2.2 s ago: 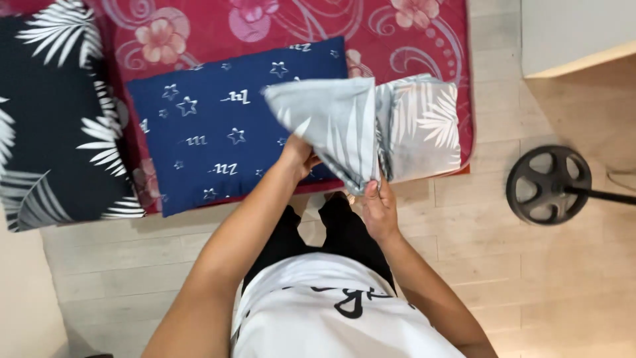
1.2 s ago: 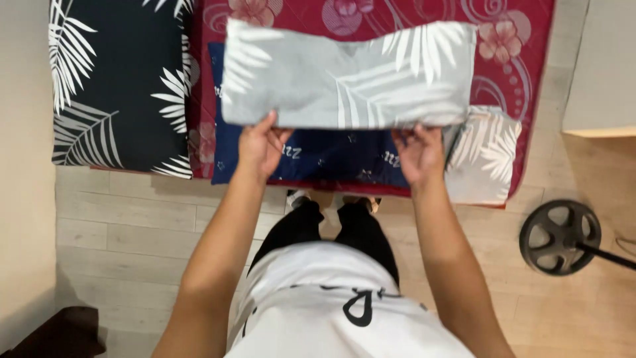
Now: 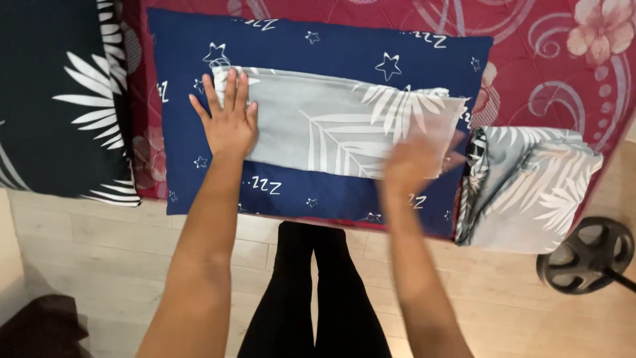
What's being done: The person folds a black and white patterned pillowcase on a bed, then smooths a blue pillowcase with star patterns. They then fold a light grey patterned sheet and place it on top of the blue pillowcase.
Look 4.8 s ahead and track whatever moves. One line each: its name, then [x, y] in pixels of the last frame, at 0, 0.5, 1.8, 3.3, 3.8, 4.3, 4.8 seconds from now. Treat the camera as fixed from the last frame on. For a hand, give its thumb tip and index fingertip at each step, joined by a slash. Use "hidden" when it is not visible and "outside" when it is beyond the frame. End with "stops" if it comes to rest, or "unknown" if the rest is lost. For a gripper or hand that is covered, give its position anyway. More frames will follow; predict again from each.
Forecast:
light grey leaf-patterned pillowcase: [338, 124] [331, 122] [322, 128] [333, 76] [316, 100] [324, 110] [326, 112]
left hand: [255, 104]/[242, 74] [255, 103]/[243, 72] [383, 150]/[385, 120] [170, 94]/[175, 88] [359, 110]/[358, 81] [247, 93]/[235, 64] [247, 96]/[233, 69]
right hand: [399, 141]/[414, 115] [393, 104]/[418, 83] [369, 128]/[386, 103] [473, 137]/[484, 124] [399, 109]/[405, 90] [382, 109]/[401, 84] [308, 113]/[317, 77]

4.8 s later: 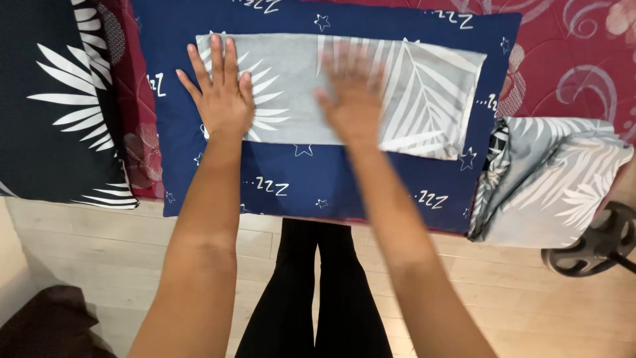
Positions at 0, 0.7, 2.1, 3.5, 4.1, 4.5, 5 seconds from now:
light grey leaf-patterned pillowcase: [336, 92] [332, 86] [333, 38] [320, 111] [333, 114] [338, 117] [321, 116]
left hand: [247, 73]/[230, 40] [418, 104]/[418, 69] [188, 9]/[169, 16] [417, 155]/[420, 120] [219, 78]/[199, 49] [218, 80]/[196, 52] [212, 78]/[193, 47]
right hand: [316, 92]/[326, 51] [418, 93]/[441, 61] [447, 62]/[487, 58] [394, 110]/[412, 84] [384, 109]/[403, 85] [269, 114]/[266, 79] [418, 68]/[440, 42]

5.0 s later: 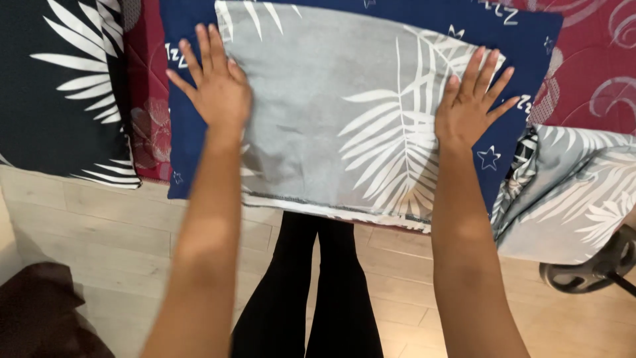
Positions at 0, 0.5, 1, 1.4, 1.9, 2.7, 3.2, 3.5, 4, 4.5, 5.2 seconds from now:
light grey leaf-patterned pillowcase: [348, 114] [338, 110] [347, 116] [346, 109] [346, 117] [341, 115] [338, 112] [339, 112] [347, 117] [345, 63] [336, 65]
left hand: [237, 64]/[219, 27] [430, 103]/[443, 60] [265, 24]/outside [403, 119]/[410, 83] [269, 85]/[249, 51] [269, 84]/[250, 49] [453, 118]/[464, 83] [310, 46]/[303, 5] [235, 93]/[219, 76] [211, 11]/[201, 4] [354, 97]/[335, 59]
right hand: [455, 75]/[482, 49] [457, 81]/[480, 56] [462, 81]/[484, 54] [465, 81]/[489, 54] [350, 88]/[362, 60] [433, 78]/[451, 48] [454, 83]/[480, 58] [452, 81]/[478, 56] [443, 129]/[448, 113] [492, 58]/[498, 59] [421, 106]/[446, 77]

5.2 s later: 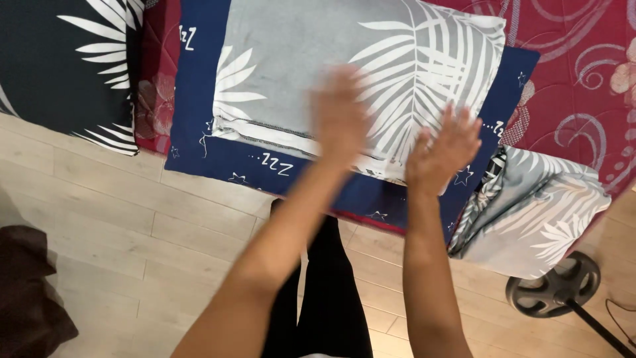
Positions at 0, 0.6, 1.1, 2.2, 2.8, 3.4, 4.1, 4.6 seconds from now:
light grey leaf-patterned pillowcase: [353, 80] [359, 87] [372, 91] [373, 89] [365, 85] [358, 87] [369, 75] [361, 78]
left hand: [366, 111]/[353, 74] [295, 91]/[278, 55] [288, 88]/[268, 55] [365, 71]/[360, 36] [407, 151]/[416, 121] [243, 120]/[218, 106] unknown
right hand: [426, 127]/[451, 104] [416, 129]/[439, 108] [296, 104]/[299, 69] [440, 133]/[466, 113] [438, 133]/[464, 114] [426, 174]/[449, 180] [524, 100]/[510, 86] [431, 129]/[457, 111]

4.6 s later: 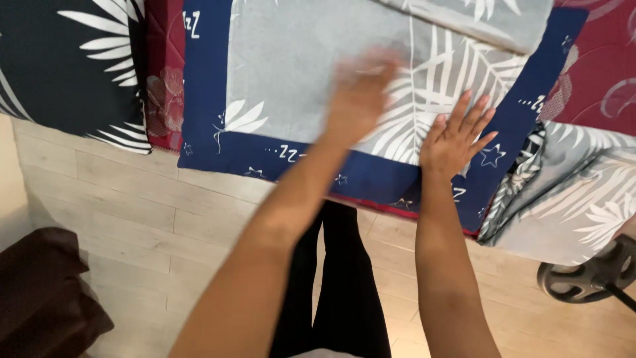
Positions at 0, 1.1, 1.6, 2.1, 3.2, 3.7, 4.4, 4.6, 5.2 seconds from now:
light grey leaf-patterned pillowcase: [363, 65] [382, 58] [373, 62] [384, 58] [423, 32] [413, 98] [374, 78] [373, 80] [369, 66]
left hand: [387, 98]/[390, 62] [270, 72]/[253, 39] [458, 129]/[473, 98] [299, 17]/outside outside [221, 117]/[220, 72] [237, 104]/[237, 98] [237, 42]/[242, 43] [303, 17]/outside
right hand: [442, 115]/[469, 93] [436, 122]/[467, 102] [449, 121]/[481, 105] [448, 120]/[479, 103] [614, 14]/outside [550, 195]/[560, 161] [494, 141]/[485, 149] [510, 96]/[504, 111] [388, 88]/[400, 63]

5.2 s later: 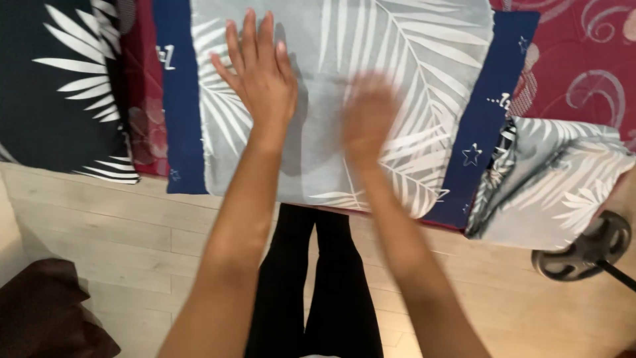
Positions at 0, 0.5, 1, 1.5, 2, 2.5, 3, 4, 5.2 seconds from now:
light grey leaf-patterned pillowcase: [333, 85] [326, 89] [327, 102] [325, 99] [329, 91] [330, 95] [325, 97] [328, 96] [321, 96]
left hand: [265, 45]/[246, 16] [234, 75]/[195, 57] [401, 150]/[399, 119] [240, 136]/[218, 109] [390, 123]/[405, 89] [250, 72]/[226, 41] [247, 70]/[225, 38] [300, 7]/[288, 3] [163, 15]/outside
right hand: [354, 103]/[362, 79] [331, 112]/[346, 81] [416, 125]/[439, 104] [413, 127]/[439, 104] [411, 124]/[440, 103] [354, 116]/[374, 91] [385, 55]/[409, 24] [419, 60]/[444, 31] [518, 47]/[509, 27]

